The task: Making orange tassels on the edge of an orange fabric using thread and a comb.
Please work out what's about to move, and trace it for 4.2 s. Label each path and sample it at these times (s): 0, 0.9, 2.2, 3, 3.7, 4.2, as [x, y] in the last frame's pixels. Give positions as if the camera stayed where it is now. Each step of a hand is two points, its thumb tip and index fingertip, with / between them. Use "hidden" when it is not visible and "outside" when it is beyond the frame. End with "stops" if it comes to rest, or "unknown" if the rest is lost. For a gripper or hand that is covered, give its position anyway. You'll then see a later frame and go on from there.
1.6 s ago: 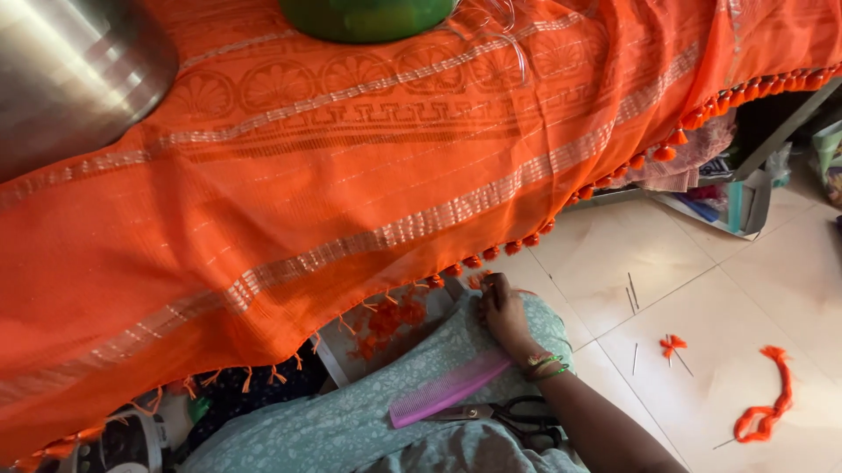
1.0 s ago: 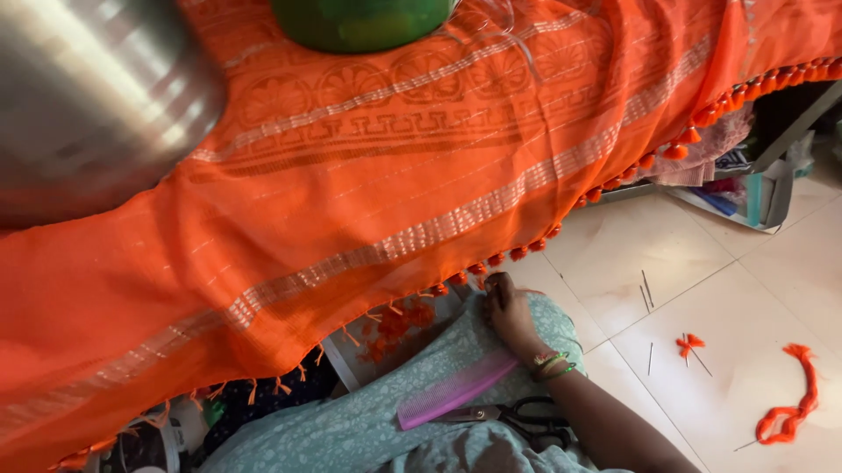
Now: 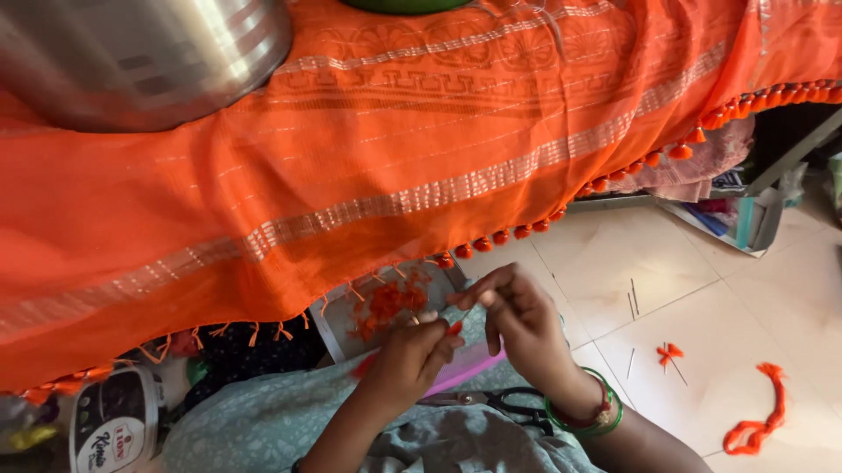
orange thread bundle with needle: [428, 339] [531, 308] [452, 287] [445, 284] stops
orange fabric with tassels: [401, 155] [389, 164] [364, 179] [349, 180] [345, 180] [342, 182]
left hand: [456, 344]/[445, 349] [435, 264]/[433, 242] [436, 283]/[433, 263] [436, 293]/[436, 277] stops
right hand: [481, 297]/[476, 297] [583, 255]/[577, 242] [476, 293]/[459, 284] [474, 276]/[450, 267] stops

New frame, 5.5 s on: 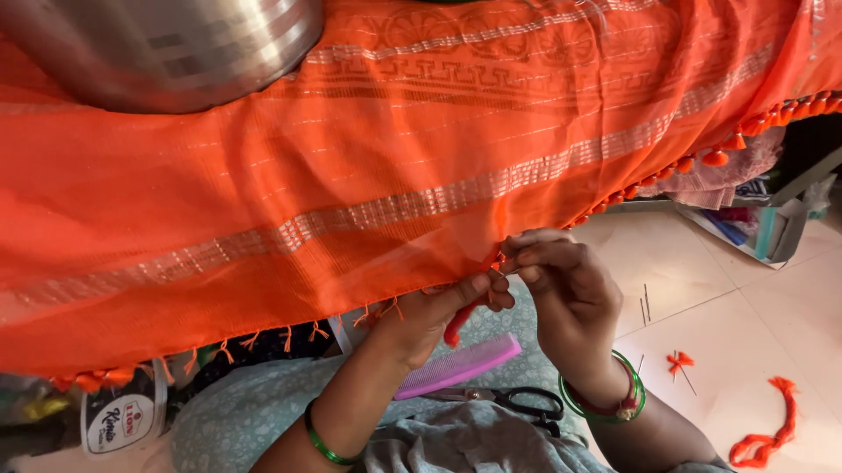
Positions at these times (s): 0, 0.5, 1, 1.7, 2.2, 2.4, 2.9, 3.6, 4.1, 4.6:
orange thread bundle with needle: [464, 313] [487, 273] [493, 273] [487, 272] [469, 298] [456, 317] [455, 336] [481, 295] [482, 297] [503, 282]
orange fabric with tassels: [414, 164] [397, 170] [400, 173] [403, 172] [399, 174] [399, 178] [394, 175] [405, 166] stops
left hand: [481, 277]/[499, 268] [485, 276]/[497, 278] [481, 275]/[493, 279] [481, 272]/[490, 280] [467, 254]/[478, 262] [469, 260]/[483, 261] [471, 285]/[482, 279] [487, 310]/[487, 298] [491, 310]/[491, 299] [480, 280]/[491, 274]
right hand: [526, 268]/[525, 263] [512, 269]/[522, 272] [521, 255]/[540, 250] [497, 261]/[505, 258] [503, 262]/[505, 264] [512, 252]/[522, 251] [511, 256]/[527, 249] [527, 292]/[534, 291] [530, 303]/[531, 317] [510, 298]/[531, 301]

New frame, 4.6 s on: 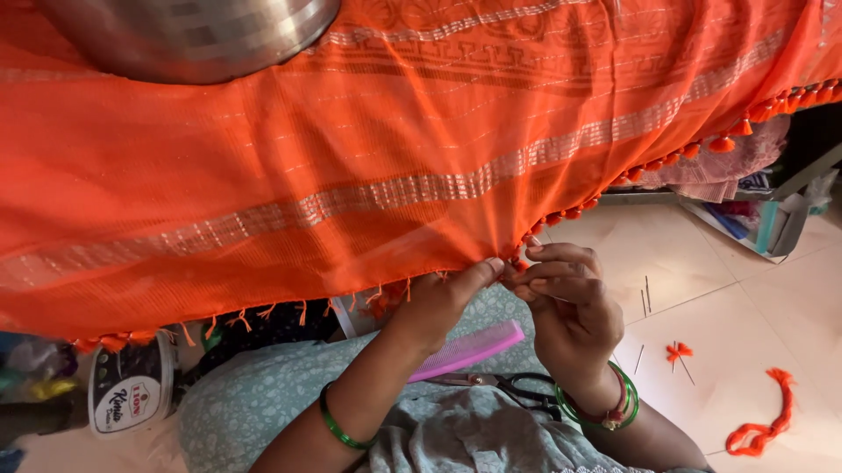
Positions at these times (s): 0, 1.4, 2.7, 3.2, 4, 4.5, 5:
orange thread bundle with needle: [514, 267] [484, 287] [618, 226] [626, 238] [449, 313] [455, 270] [466, 282]
orange fabric with tassels: [418, 151] [418, 155] [415, 153] [420, 146] [400, 134] [387, 145] [387, 145]
left hand: [491, 265]/[502, 261] [485, 252]/[497, 264] [466, 276]/[468, 271] [468, 280]/[464, 264] [447, 250]/[462, 254] [444, 275]/[453, 274] [457, 229]/[466, 228]
right hand: [522, 282]/[544, 285] [509, 267]/[523, 276] [830, 186]/[817, 190] outside/[808, 225] [488, 351]/[467, 360] [463, 234]/[450, 251] [483, 275]/[457, 295]

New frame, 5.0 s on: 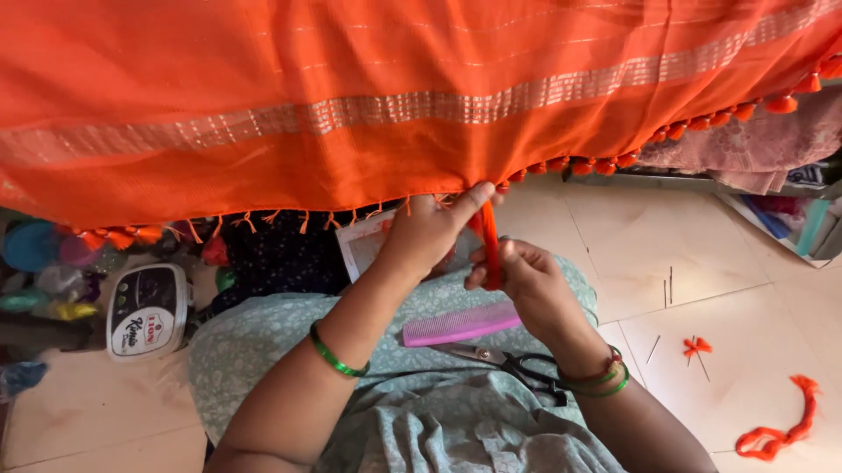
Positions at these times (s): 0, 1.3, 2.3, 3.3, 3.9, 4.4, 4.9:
orange thread bundle with needle: [489, 243] [518, 233] [490, 238] [499, 233] [488, 245] [486, 233] [485, 249]
orange fabric with tassels: [428, 92] [451, 89] [462, 79] [458, 81] [449, 93] [454, 94] [463, 82]
left hand: [488, 186]/[497, 186] [484, 218]/[491, 202] [474, 235]/[479, 229] [495, 197]/[493, 189] [484, 218]/[493, 205] [481, 227]/[498, 229] [494, 208]/[508, 212]
right hand: [507, 240]/[478, 258] [529, 207]/[503, 227] [501, 212]/[486, 222] [505, 244]/[495, 267] [484, 265]/[471, 284] [501, 219]/[500, 215] [497, 226]/[483, 227]

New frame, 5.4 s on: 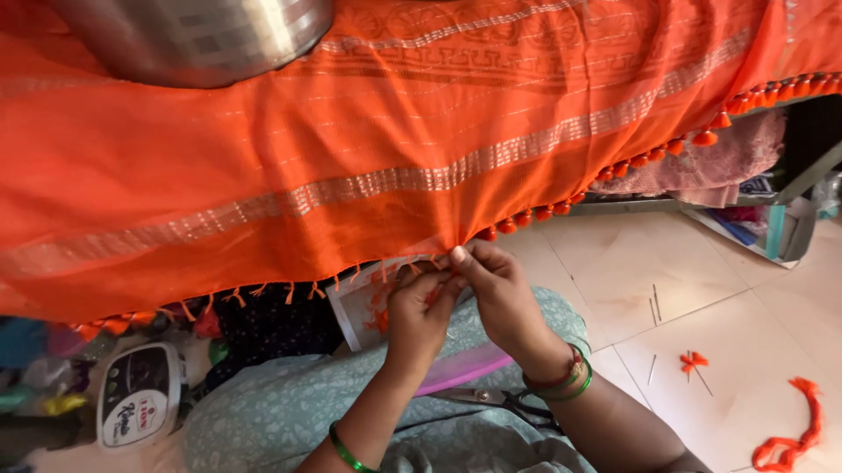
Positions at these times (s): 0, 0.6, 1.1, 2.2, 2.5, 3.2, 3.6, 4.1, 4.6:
orange thread bundle with needle: [438, 289] [452, 292] [440, 292] [445, 273] [444, 287] [440, 283] [432, 295] [437, 280] [442, 277]
pink plastic comb: [463, 369] [463, 369] [463, 373] [530, 278] [523, 301] [539, 325] [534, 257] [521, 251] [520, 283]
orange fabric with tassels: [414, 145] [420, 144] [419, 142] [412, 135] [418, 134] [387, 160] [387, 169] [391, 162] [391, 160]
left hand: [458, 276]/[454, 268] [465, 256]/[476, 245] [461, 251]/[467, 241] [450, 248]/[463, 263] [451, 245]/[465, 261] [445, 242]/[459, 257] [450, 243]/[459, 258] [447, 238]/[457, 253] [444, 233]/[456, 250]
right hand: [461, 255]/[449, 266] [482, 310]/[489, 287] [481, 387]/[465, 367] [527, 277]/[501, 280] [521, 290]/[493, 291] [557, 349]/[531, 346] [506, 281]/[480, 274] [499, 274]/[472, 266] [488, 298]/[470, 304]

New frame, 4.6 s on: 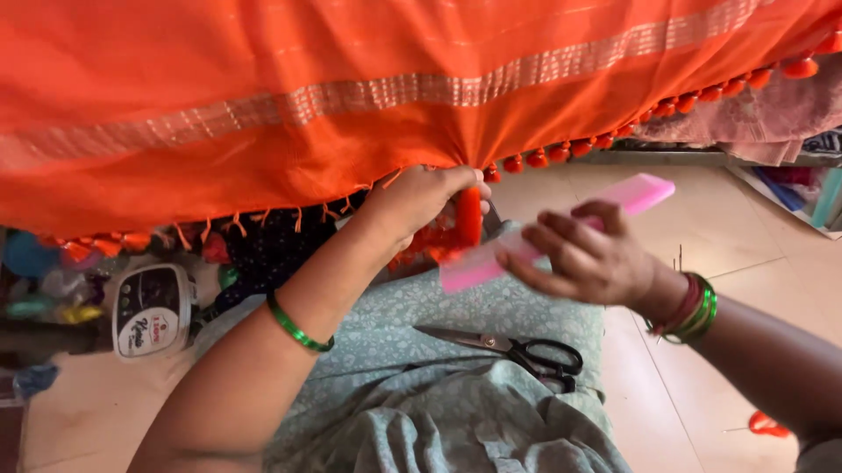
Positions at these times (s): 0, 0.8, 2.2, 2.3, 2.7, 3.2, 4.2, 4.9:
orange thread bundle with needle: [467, 221] [478, 255] [472, 243] [475, 243] [476, 247] [467, 247] [482, 203] [488, 209]
pink plastic comb: [558, 233] [472, 354] stops
orange fabric with tassels: [421, 79] [436, 75] [423, 66] [426, 63] [433, 62] [428, 71] [436, 61] [452, 49]
left hand: [474, 171]/[486, 192] [481, 215]/[482, 210] [492, 187]/[506, 195] [493, 187]/[507, 195] [495, 190]/[509, 197] [492, 192]/[509, 190] [488, 211]/[489, 207] [493, 197]/[499, 199]
right hand: [517, 247]/[499, 251] [493, 193]/[485, 213] [470, 261]/[456, 250] [474, 259]/[459, 249] [478, 259]/[466, 252] [462, 291]/[460, 290] [512, 181]/[493, 187] [510, 195]/[491, 181]

